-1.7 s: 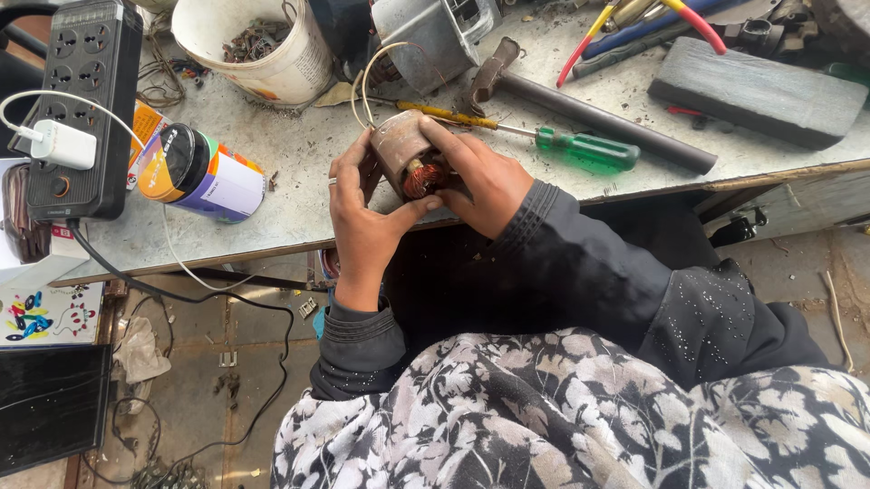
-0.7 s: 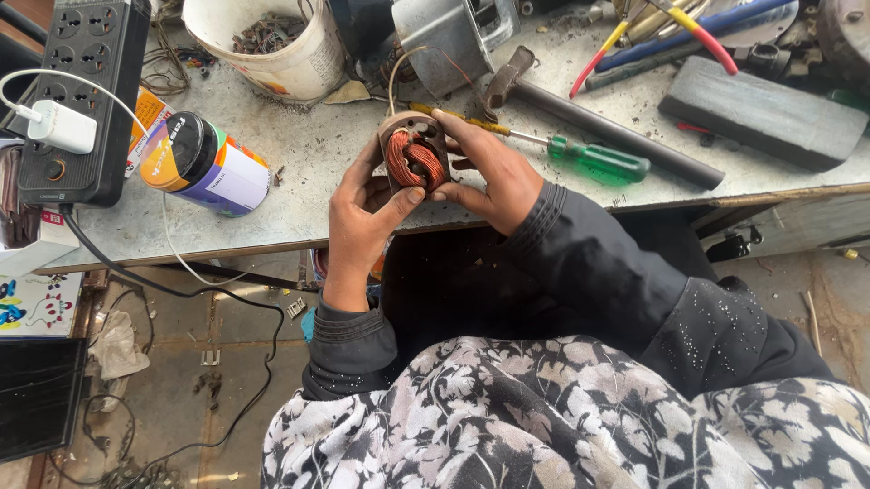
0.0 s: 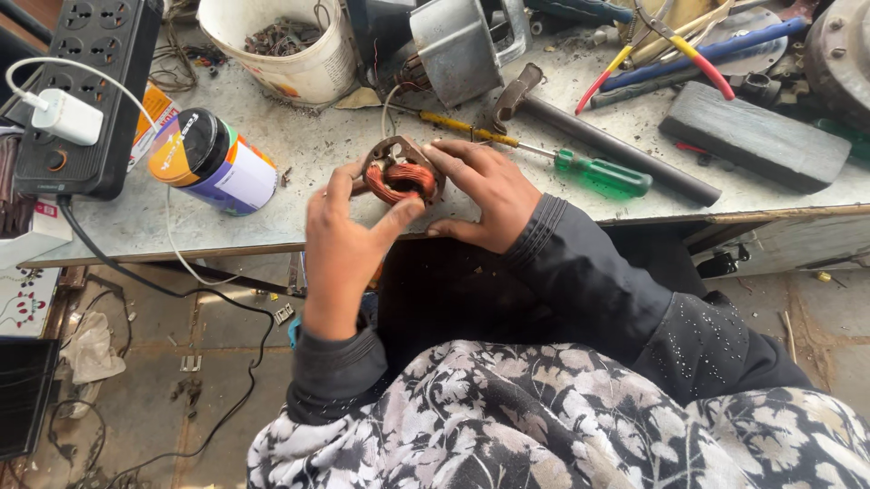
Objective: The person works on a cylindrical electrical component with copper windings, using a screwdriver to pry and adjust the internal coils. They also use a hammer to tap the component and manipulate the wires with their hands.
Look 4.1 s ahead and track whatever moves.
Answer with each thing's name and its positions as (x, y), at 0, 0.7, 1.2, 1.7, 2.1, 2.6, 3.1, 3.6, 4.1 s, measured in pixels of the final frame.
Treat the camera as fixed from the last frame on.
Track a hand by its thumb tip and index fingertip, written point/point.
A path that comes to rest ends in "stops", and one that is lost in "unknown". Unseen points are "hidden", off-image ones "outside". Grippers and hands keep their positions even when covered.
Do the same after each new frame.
metal motor stator with copper windings: (402, 177) (429, 175) (431, 175) (416, 169) (409, 173) (391, 179) (392, 189) (389, 179) (386, 184)
claw hammer with dark handle: (595, 136) (595, 136) (595, 136) (604, 126) (613, 135) (513, 244) (504, 238) (539, 206) (494, 231)
left hand: (423, 211)/(366, 163) (420, 216)/(378, 160) (454, 191)/(404, 123) (444, 220)/(383, 131) (390, 152)/(369, 112) (366, 132)/(382, 125) (353, 132)/(379, 105) (395, 186)/(340, 140) (406, 182)/(357, 164)
right hand: (436, 231)/(429, 143) (484, 180)/(426, 156) (550, 180)/(544, 135) (673, 167)/(673, 130) (686, 183)/(687, 153) (560, 303)/(546, 237) (547, 269)/(527, 217) (569, 263)/(568, 199) (526, 273)/(516, 220)

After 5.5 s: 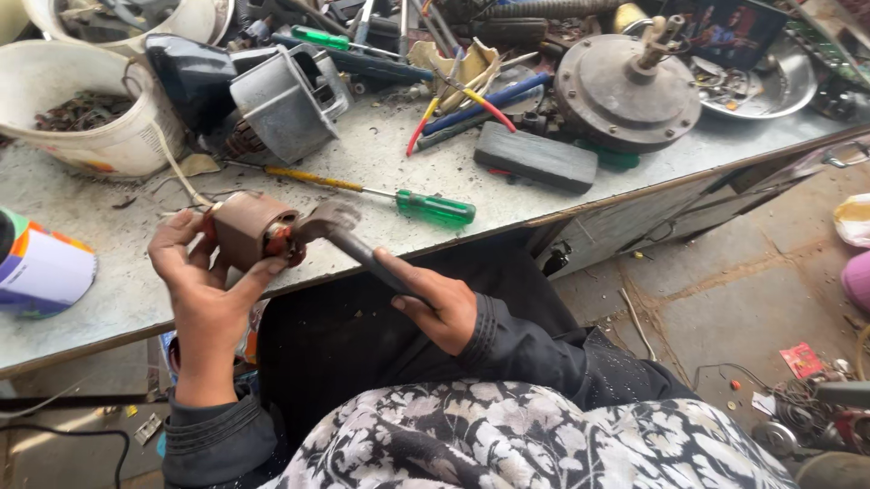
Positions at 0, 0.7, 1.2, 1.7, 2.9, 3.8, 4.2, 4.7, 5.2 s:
metal motor stator with copper windings: (253, 231) (257, 243) (242, 245) (253, 256) (243, 238) (230, 261) (268, 241) (247, 226) (248, 237)
claw hammer with dark handle: (360, 253) (364, 260) (421, 202) (416, 215) (389, 218) (352, 275) (409, 225) (372, 236) (380, 230)
left hand: (276, 268)/(199, 222) (277, 275)/(207, 227) (292, 286)/(187, 215) (248, 269)/(212, 237) (280, 253)/(179, 221) (211, 257)/(212, 207) (230, 197)/(257, 197) (183, 202)/(255, 193) (172, 197)/(248, 197)
right hand: (400, 306)/(383, 250) (396, 300)/(378, 248) (455, 271)/(445, 208) (445, 279)/(432, 218) (418, 296)/(398, 245) (393, 312)/(366, 260) (436, 284)/(425, 222) (435, 286)/(408, 257) (439, 268)/(403, 225)

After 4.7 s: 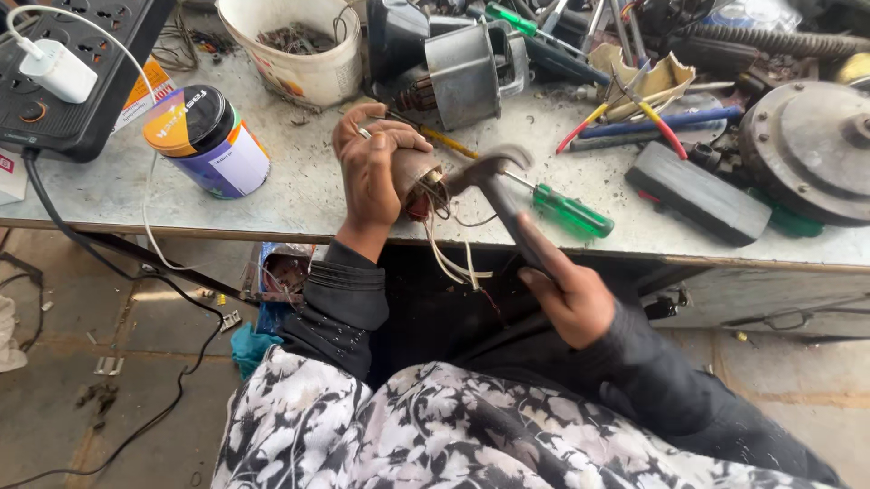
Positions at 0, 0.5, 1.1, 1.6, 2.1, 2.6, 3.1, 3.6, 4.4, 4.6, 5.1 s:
metal motor stator with copper windings: (416, 177) (415, 186) (412, 179) (397, 171) (400, 172) (402, 195) (396, 185) (388, 190) (400, 198) (405, 194) (415, 193)
claw hammer with dark handle: (515, 221) (530, 220) (497, 218) (469, 217) (517, 201) (565, 185) (586, 176) (588, 185) stops
left hand: (382, 140)/(429, 150) (376, 133)/(423, 152) (370, 128)/(420, 146) (363, 122)/(411, 136) (365, 123)/(412, 140) (391, 159)/(400, 157) (362, 187)/(372, 164) (372, 211)/(358, 165) (394, 235)/(379, 168) (394, 233)/(380, 175) (411, 227)/(392, 174)
right hand: (556, 288)/(541, 252) (572, 273)/(550, 221) (531, 266)/(522, 215) (517, 271)/(498, 213) (540, 260)/(536, 219) (584, 242)/(583, 193) (601, 202)/(589, 172) (526, 244)/(515, 204) (439, 234)/(423, 215) (435, 236)/(423, 212) (446, 230)/(431, 208)

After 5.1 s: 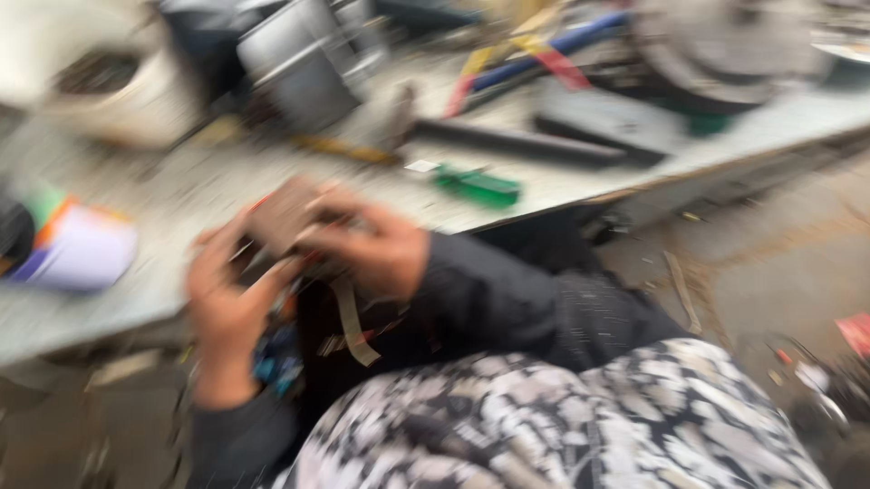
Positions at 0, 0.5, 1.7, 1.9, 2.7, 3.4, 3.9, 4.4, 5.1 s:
metal motor stator with copper windings: (285, 221) (287, 227) (304, 231) (300, 235) (281, 222) (282, 224) (268, 220) (278, 235) (291, 227)
left hand: (298, 261)/(250, 207) (308, 285)/(244, 203) (305, 273)/(263, 232) (319, 287)/(246, 229) (325, 246)/(258, 258) (307, 248)/(238, 200) (309, 249)/(230, 217) (280, 235)/(263, 195) (237, 219)/(286, 186)
right hand: (340, 251)/(306, 238) (343, 244)/(313, 232) (354, 213)/(332, 172) (412, 209)/(386, 164) (338, 314)/(316, 214) (307, 269)/(299, 181) (315, 266)/(318, 231) (308, 278)/(307, 254) (310, 267)/(318, 242)

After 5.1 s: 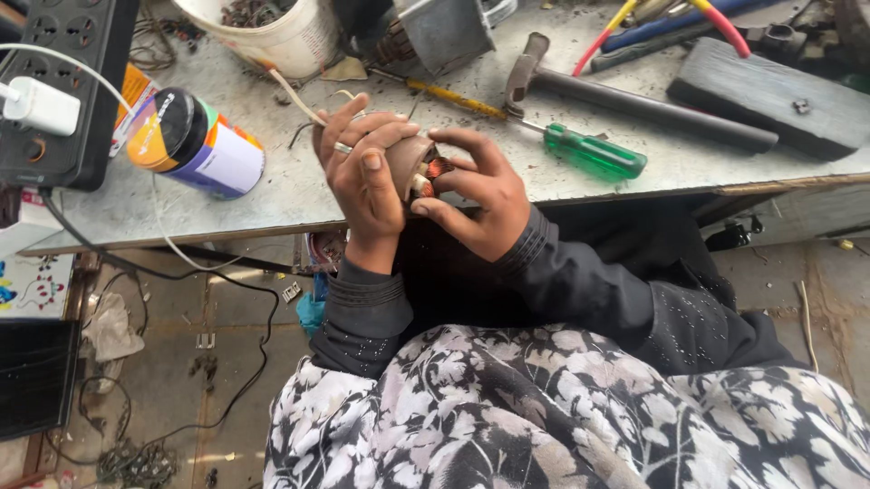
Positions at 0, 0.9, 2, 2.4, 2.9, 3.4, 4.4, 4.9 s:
metal motor stator with copper windings: (411, 168) (415, 172) (392, 172) (390, 177) (393, 162) (378, 162) (381, 166) (380, 170)
left hand: (368, 152)/(412, 128) (373, 148)/(410, 131) (310, 134)/(387, 125) (310, 132)/(393, 136) (324, 135)/(364, 101) (386, 199)/(381, 158) (397, 186)/(377, 173) (395, 191)/(348, 163)
right hand: (421, 210)/(432, 187) (425, 211)/(430, 134) (445, 201)/(431, 157) (434, 211)/(420, 156) (421, 192)/(411, 131) (419, 197)/(404, 139) (402, 216)/(394, 127) (401, 216)/(396, 133)

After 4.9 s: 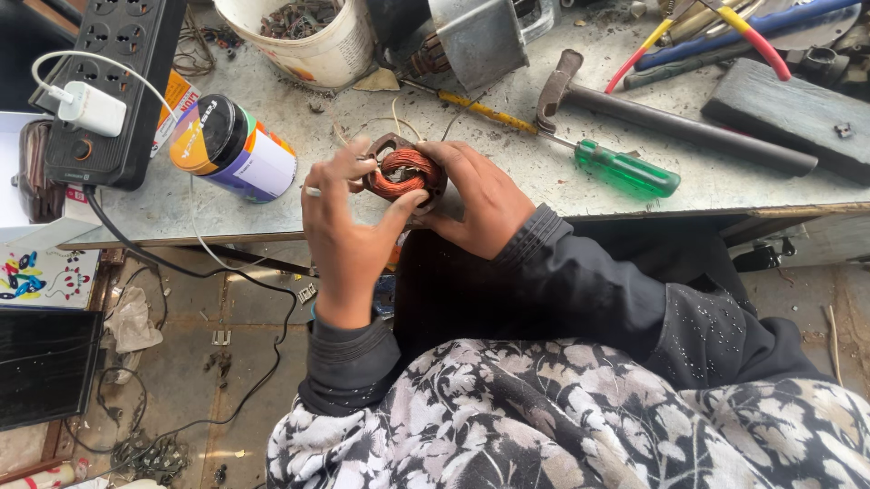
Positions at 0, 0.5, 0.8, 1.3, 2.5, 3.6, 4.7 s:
metal motor stator with copper windings: (404, 174) (409, 176) (411, 174) (420, 190) (416, 212) (421, 227) (425, 201)
left hand: (418, 196)/(374, 167) (403, 195)/(377, 137) (432, 198)/(378, 138) (446, 204)/(403, 154) (461, 246)/(398, 178) (460, 254)/(405, 191) (463, 226)/(401, 176)
right hand: (421, 220)/(422, 138) (429, 230)/(430, 131) (414, 230)/(426, 125) (420, 242)/(423, 139) (465, 206)/(446, 179) (463, 229)/(428, 200) (461, 244)/(464, 155)

